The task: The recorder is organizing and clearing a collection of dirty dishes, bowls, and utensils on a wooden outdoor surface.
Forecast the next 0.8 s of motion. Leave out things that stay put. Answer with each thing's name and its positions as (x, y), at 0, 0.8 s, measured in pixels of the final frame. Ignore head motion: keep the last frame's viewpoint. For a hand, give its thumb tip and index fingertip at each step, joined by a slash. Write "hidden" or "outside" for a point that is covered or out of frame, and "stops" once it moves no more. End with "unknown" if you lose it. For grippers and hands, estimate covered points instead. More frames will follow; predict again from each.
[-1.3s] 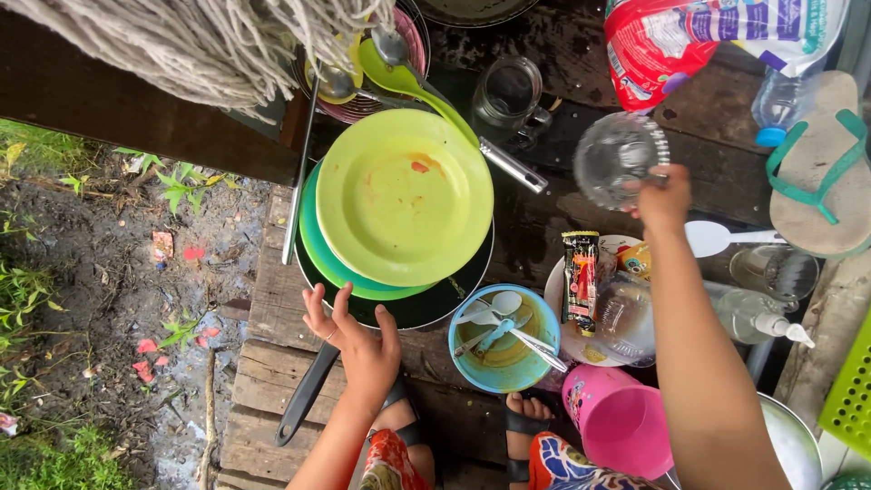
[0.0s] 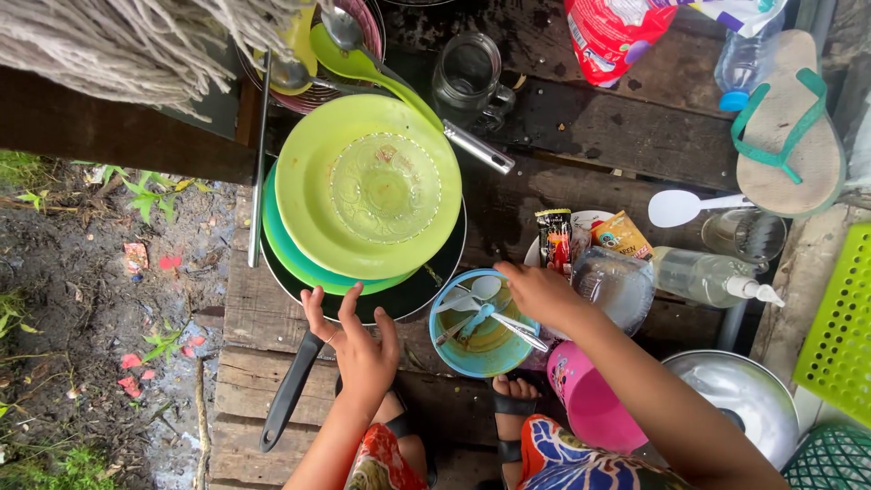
blue bowl with spoons: (485, 324) (592, 128)
left hand: (377, 310)/(357, 285) (360, 317)/(342, 294)
right hand: (508, 284)/(498, 266) (635, 153)/(638, 134)

